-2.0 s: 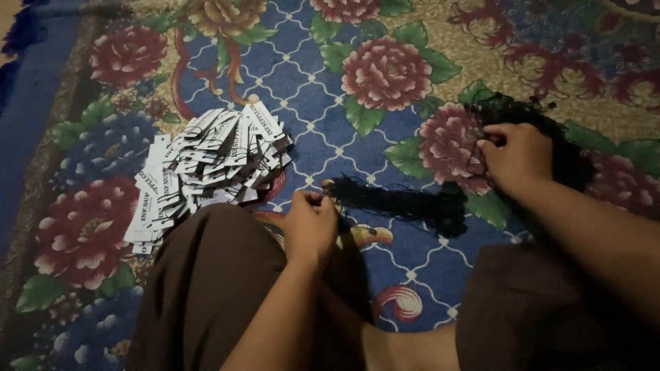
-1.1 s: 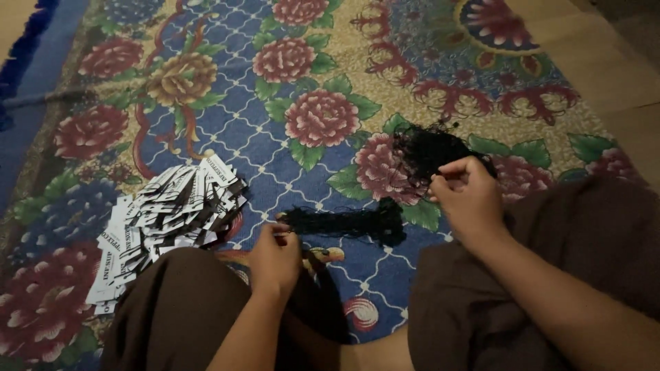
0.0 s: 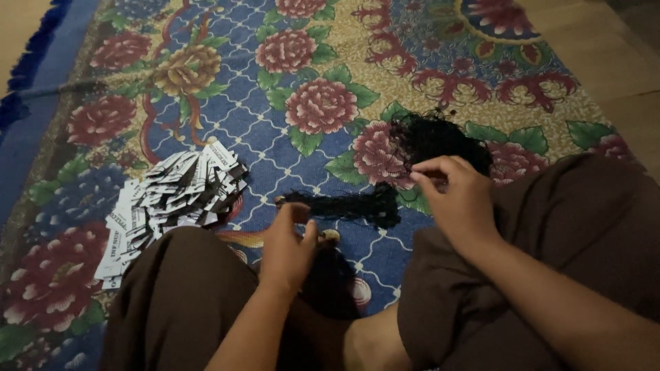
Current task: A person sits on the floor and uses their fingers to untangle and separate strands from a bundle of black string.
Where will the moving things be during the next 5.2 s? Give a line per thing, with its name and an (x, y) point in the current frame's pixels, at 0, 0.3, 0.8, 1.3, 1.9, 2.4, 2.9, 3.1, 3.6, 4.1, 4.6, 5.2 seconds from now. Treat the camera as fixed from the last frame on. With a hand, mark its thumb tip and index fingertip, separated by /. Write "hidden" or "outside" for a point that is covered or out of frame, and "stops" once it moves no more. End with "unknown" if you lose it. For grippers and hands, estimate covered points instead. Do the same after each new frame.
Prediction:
single black string: (410, 177) (382, 197) (368, 216) (374, 194) (333, 187) (335, 190) (330, 192) (334, 192) (332, 194) hidden hidden hidden
left hand: (315, 226)/(310, 213) (327, 224)/(317, 203) (381, 231)/(388, 196) (359, 198)/(368, 207) (272, 181)/(282, 187) (281, 192)/(291, 192) (279, 193)/(276, 192) (282, 197)/(279, 196) (281, 199)/(278, 200) (278, 194)/(275, 201) (268, 196)/(270, 204) (269, 195)/(270, 202)
right hand: (415, 178)/(413, 169) (390, 201)/(391, 196) (377, 223)/(376, 215) (386, 193)/(387, 186) (386, 188)/(386, 186) (388, 191)/(387, 186) (385, 197)/(381, 191) (389, 198)/(386, 191) (389, 196)/(389, 191) (391, 186)/(393, 183) (411, 159)/(412, 152) (417, 164)/(418, 158)

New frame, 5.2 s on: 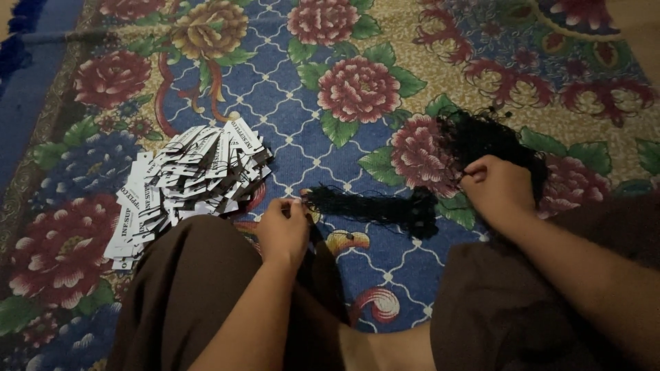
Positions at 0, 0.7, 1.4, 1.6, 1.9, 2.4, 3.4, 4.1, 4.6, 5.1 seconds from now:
single black string: (458, 183) (473, 190) (453, 205) (426, 232) (433, 237) (438, 231) (382, 204) (366, 209) hidden hidden
left hand: (301, 204)/(301, 209) (304, 213)/(302, 215) (358, 233)/(356, 228) (405, 247)/(406, 221) (443, 248)/(447, 229) (440, 233)/(438, 247) (313, 207)/(316, 225) (304, 206)/(299, 207) (302, 202)/(288, 203) (303, 203)/(288, 202)
right hand: (469, 182)/(470, 175) (485, 190)/(494, 187) (460, 212)/(456, 201) (439, 243)/(434, 229) (442, 244)/(438, 239) (446, 241)/(441, 229) (455, 209)/(454, 202) (427, 218)/(429, 215) (492, 160)/(495, 156) (489, 167)/(497, 167)

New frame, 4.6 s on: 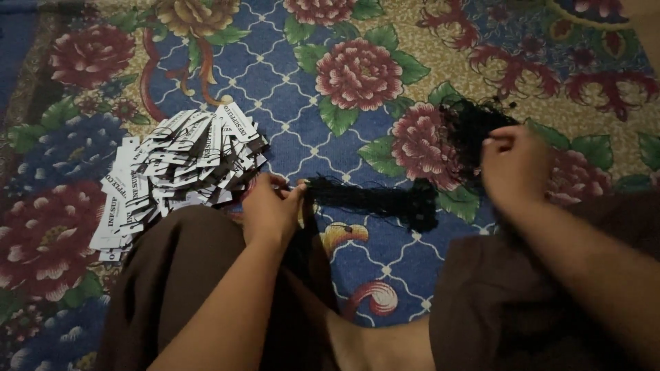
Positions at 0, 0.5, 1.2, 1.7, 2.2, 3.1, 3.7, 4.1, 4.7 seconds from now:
single black string: hidden (483, 151) (414, 213) (425, 198) (385, 192) (372, 198) (372, 198) hidden hidden
left hand: (299, 187)/(284, 189) (299, 189)/(284, 188) (428, 227)/(442, 195) (383, 212)/(385, 210) (318, 196)/(322, 197) (311, 198)/(308, 197) (311, 196)/(299, 195) (299, 196)/(293, 197) (301, 199)/(295, 200)
right hand: (495, 145)/(498, 140) (491, 152)/(500, 152) (414, 219)/(422, 214) (471, 190)/(480, 190) (456, 194)/(462, 191) (440, 206)/(443, 197) (438, 205)/(447, 198) (507, 144)/(507, 139) (505, 145)/(497, 162)

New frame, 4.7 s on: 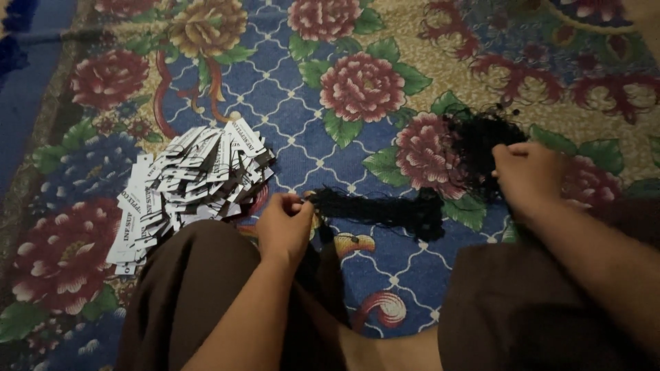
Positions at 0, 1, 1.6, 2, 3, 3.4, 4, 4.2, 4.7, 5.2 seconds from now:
single black string: (493, 153) (424, 232) (411, 273) (412, 238) (374, 214) (371, 211) hidden hidden hidden hidden
left hand: (304, 207)/(298, 207) (385, 275)/(385, 238) (411, 286)/(410, 283) (389, 252)/(393, 250) (310, 214)/(307, 212) (311, 209)/(301, 212) (304, 203)/(299, 208) stops
right hand: (504, 152)/(497, 169) (442, 247)/(430, 229) (418, 281)/(417, 273) (434, 237)/(433, 227) (440, 221)/(438, 215) (436, 222)/(434, 211) (472, 196)/(471, 181) (475, 191)/(475, 178) (485, 177)/(505, 133) (530, 150)/(527, 144)

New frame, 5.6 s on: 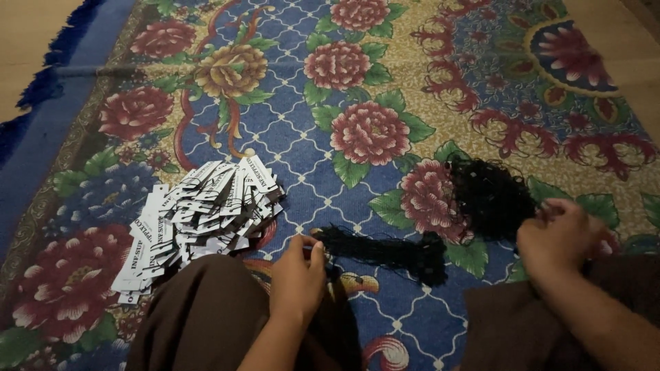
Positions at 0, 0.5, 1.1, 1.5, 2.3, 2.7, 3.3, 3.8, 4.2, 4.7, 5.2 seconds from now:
single black string: hidden (476, 223) (487, 211) (500, 216) (437, 264) (405, 250) (381, 253) hidden hidden hidden hidden
single black string: hidden hidden hidden hidden hidden hidden hidden hidden hidden (498, 208) (443, 251)
left hand: (318, 248)/(316, 250) (318, 250)/(318, 251) (319, 253)/(317, 253) (317, 259)/(318, 257) (433, 279)/(435, 271) (332, 254)/(337, 256) (323, 246)/(318, 247) (327, 244)/(315, 251) (321, 238)/(312, 248) (320, 240)/(312, 249) (366, 261)/(359, 246)
right hand: (541, 228)/(542, 212) (481, 229)/(488, 219) (495, 218)/(499, 213) (513, 225)/(510, 214) (445, 269)/(446, 252) (479, 261)/(478, 249) (442, 268)/(445, 258) (462, 255)/(468, 253) (502, 210)/(509, 204) (504, 210)/(512, 211) (452, 257)/(452, 245)

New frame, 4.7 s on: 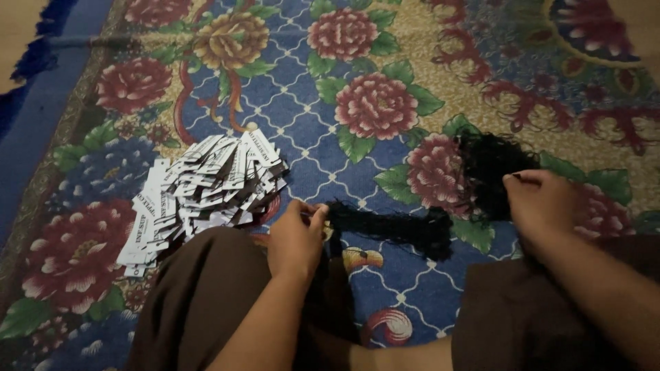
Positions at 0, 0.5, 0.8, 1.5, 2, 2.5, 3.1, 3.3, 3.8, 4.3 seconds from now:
single black string: (503, 179) (447, 220) (402, 255) (406, 244) (390, 215) (384, 221) (381, 222) hidden hidden hidden
left hand: (322, 210)/(313, 219) (369, 230)/(361, 215) (407, 266)/(419, 252) (375, 249)/(369, 258) (320, 208)/(324, 226) (324, 209)/(323, 219) (321, 211)/(312, 218) (323, 206)/(309, 210) (315, 204)/(306, 213) (318, 208)/(307, 213)
right hand: (510, 181)/(518, 182) (455, 226)/(457, 214) (409, 264)/(406, 255) (440, 254)/(435, 239) (463, 231)/(457, 220) (450, 231)/(456, 229) (443, 242)/(444, 238) (464, 230)/(463, 223) (482, 195)/(491, 181) (492, 200)/(493, 200)

